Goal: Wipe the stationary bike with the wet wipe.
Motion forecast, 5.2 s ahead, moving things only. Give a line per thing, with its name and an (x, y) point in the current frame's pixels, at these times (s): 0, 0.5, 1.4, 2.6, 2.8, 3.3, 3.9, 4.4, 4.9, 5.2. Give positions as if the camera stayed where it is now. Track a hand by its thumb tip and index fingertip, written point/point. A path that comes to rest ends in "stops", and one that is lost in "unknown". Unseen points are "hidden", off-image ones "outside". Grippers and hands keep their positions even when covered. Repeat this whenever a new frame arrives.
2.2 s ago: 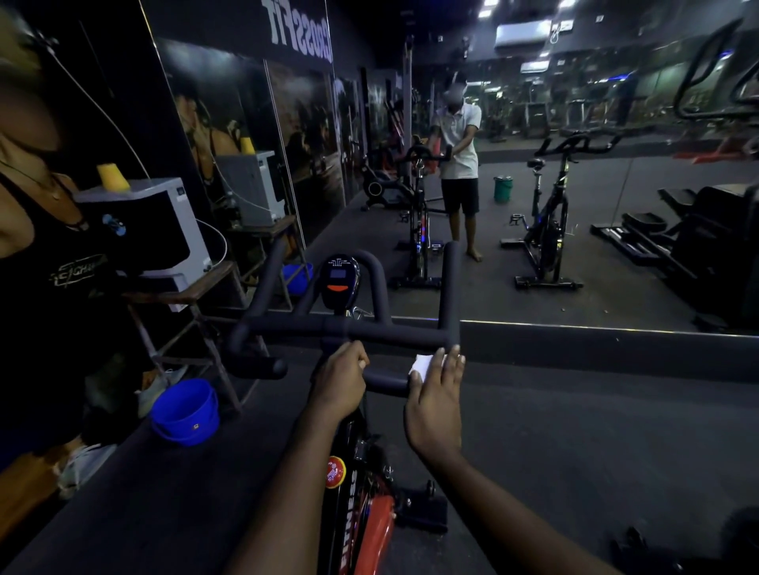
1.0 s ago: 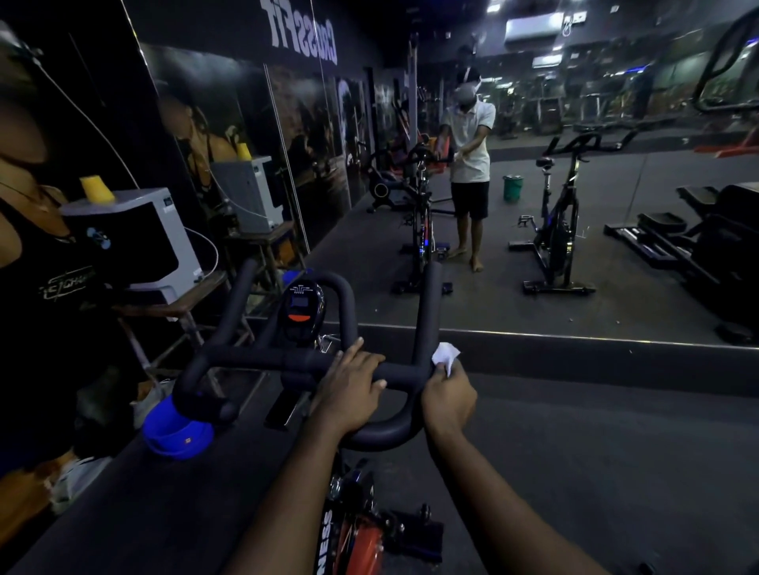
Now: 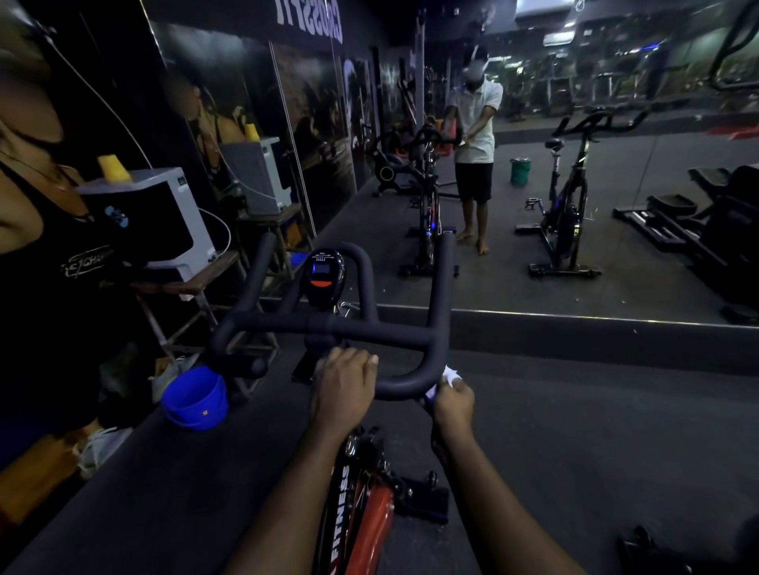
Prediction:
white wet wipe: (448, 377) (382, 418) (432, 322) (456, 267) (455, 276) (454, 302) (421, 291) (389, 327) (361, 286) (361, 245)
left hand: (371, 357)/(368, 370) (338, 383)/(345, 357) (399, 324)/(405, 320) (400, 296)/(398, 301) (401, 293)/(399, 300) (400, 292)/(403, 297) (361, 292)/(363, 296) (345, 326)/(351, 319) (311, 307)/(302, 289) (308, 311)/(303, 299)
right hand: (436, 381)/(427, 370) (383, 424)/(372, 422) (456, 323)/(422, 318) (446, 270)/(439, 269) (451, 278)/(442, 269) (446, 307)/(440, 307) (431, 293)/(421, 292) (403, 335)/(390, 322) (362, 302)/(353, 290) (362, 261)/(351, 245)

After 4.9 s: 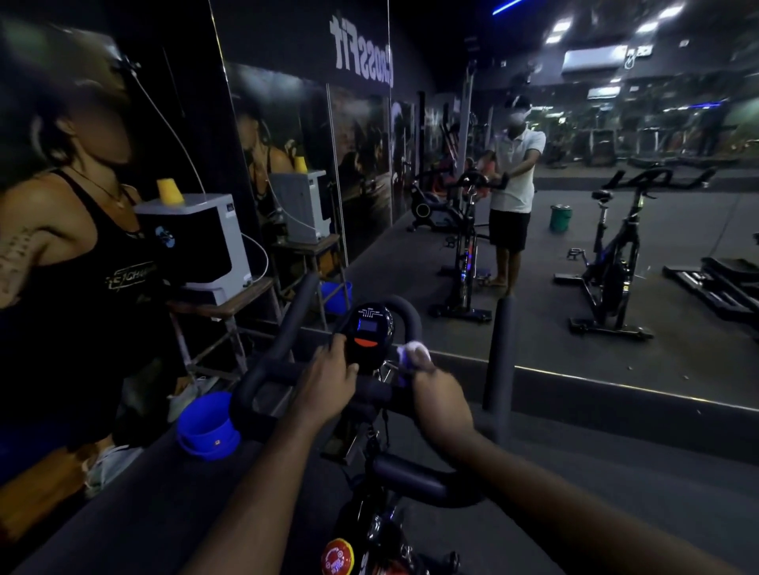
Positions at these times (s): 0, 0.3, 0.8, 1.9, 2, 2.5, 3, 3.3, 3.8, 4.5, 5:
white wet wipe: (413, 353) (416, 305) hidden (329, 329) (319, 344) (303, 355) (299, 368) (321, 375) (359, 388) (367, 390) (371, 391)
left hand: (352, 368)/(344, 345) (348, 371)/(344, 356) (324, 347)/(337, 330) (277, 388)/(279, 352) (274, 387)/(272, 350) (275, 388)/(274, 350) (276, 386)/(275, 351) (270, 394)/(292, 347) (281, 393)/(314, 364) (313, 384)/(309, 362) (321, 380)/(312, 356)
right hand: (413, 373)/(402, 355) (415, 324)/(403, 304) (388, 297)/(384, 298) (318, 351)/(316, 345) (314, 370)/(312, 367) (308, 373)/(301, 359) (306, 373)/(307, 366) (319, 379)/(319, 374) (362, 398)/(369, 397) (354, 391)/(363, 392) (371, 388)/(390, 401)

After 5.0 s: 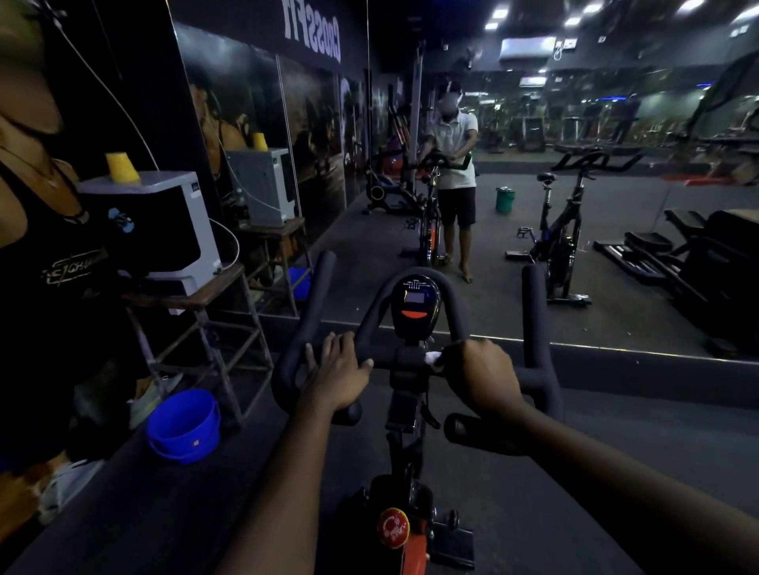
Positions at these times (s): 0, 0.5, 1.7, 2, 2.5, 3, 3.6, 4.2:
white wet wipe: (433, 358) (387, 315) (306, 352) (299, 333) (309, 292) hidden hidden hidden
left hand: (368, 355)/(350, 332) (368, 357)/(351, 334) (295, 380)/(282, 362) (293, 369)/(285, 356) (291, 345)/(286, 351) (293, 343)/(287, 352) (248, 366)/(250, 358) (246, 393)/(255, 386)
right hand: (434, 355)/(451, 365) (395, 350)/(383, 327) (309, 351)/(303, 347) (300, 331)/(309, 328) (298, 317)/(304, 319) (306, 287)/(309, 291) (306, 332)/(307, 333) (297, 395)/(298, 394)

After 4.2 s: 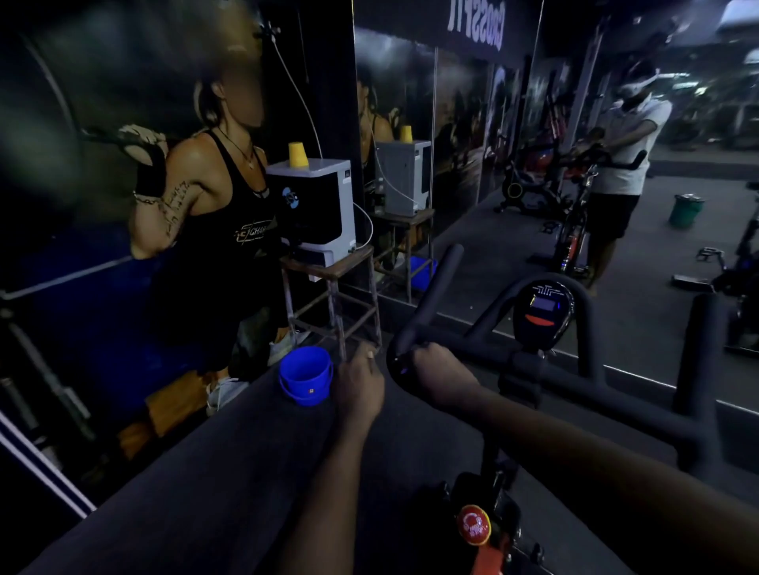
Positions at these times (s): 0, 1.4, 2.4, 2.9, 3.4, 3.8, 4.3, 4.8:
white wet wipe: hidden (455, 543) hidden outside outside outside outside outside
left hand: (367, 355)/(374, 352) (438, 564)/(440, 565) unknown
right hand: (409, 370)/(409, 369) (472, 558)/(464, 513) unknown

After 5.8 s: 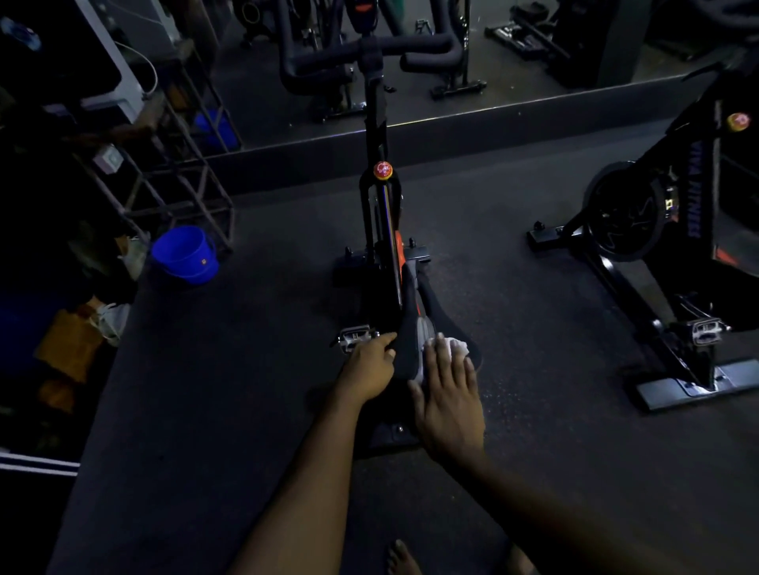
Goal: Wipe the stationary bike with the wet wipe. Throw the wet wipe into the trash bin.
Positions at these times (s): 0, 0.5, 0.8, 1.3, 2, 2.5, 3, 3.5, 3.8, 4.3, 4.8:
white wet wipe: (453, 347) (468, 338) (447, 318) (438, 301) (427, 280) (473, 349) (446, 375) (519, 358) (619, 353) outside outside
left hand: (390, 351)/(393, 333) (427, 369)/(402, 350) (422, 371)/(399, 340) (418, 370)/(388, 330) (399, 362)/(387, 343) (391, 364)/(386, 345) (381, 367)/(389, 354) (461, 350)/(471, 338) (554, 313)/(564, 305) outside outside
right hand: (415, 381)/(433, 345) (464, 337)/(462, 345) (447, 311)/(442, 327) (396, 257)/(395, 269) (415, 274)/(421, 296) (463, 344)/(467, 353) (425, 379)/(447, 373) (512, 367)/(504, 360) (620, 361)/(616, 357) outside outside

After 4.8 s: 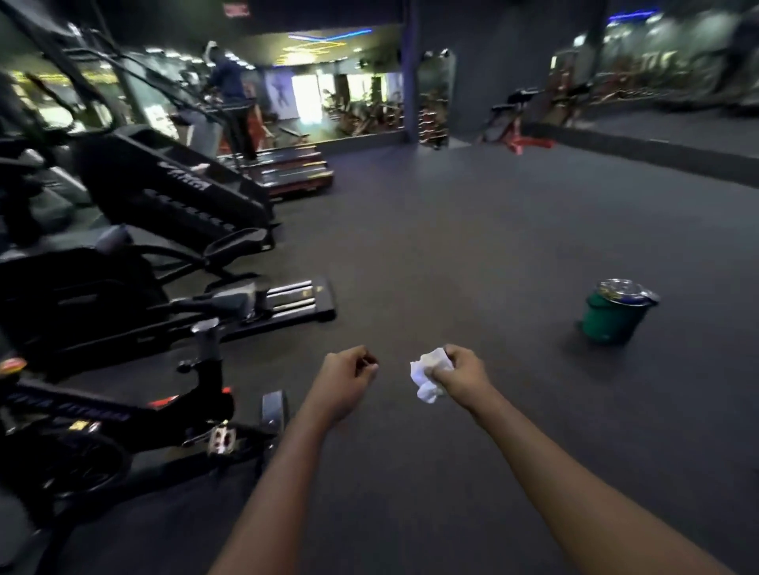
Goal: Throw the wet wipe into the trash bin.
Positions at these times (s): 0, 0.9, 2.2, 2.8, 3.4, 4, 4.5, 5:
white wet wipe: (431, 373) (519, 233) (635, 178) (681, 184) (671, 187) (675, 193) (669, 194) (621, 243)
left hand: (371, 370)/(375, 374) (489, 223)/(487, 224) (623, 163)/(621, 163) (679, 169)/(677, 169) (681, 173)/(678, 173) (684, 178)/(683, 176) (682, 182)/(680, 182) (631, 230)/(630, 232)
right hand: (430, 370)/(437, 374) (516, 229)/(520, 230) (633, 177)/(639, 176) (679, 185)/(684, 181) (671, 189)/(678, 184) (671, 194)/(674, 194) (667, 195)/(675, 192) (621, 242)/(625, 244)

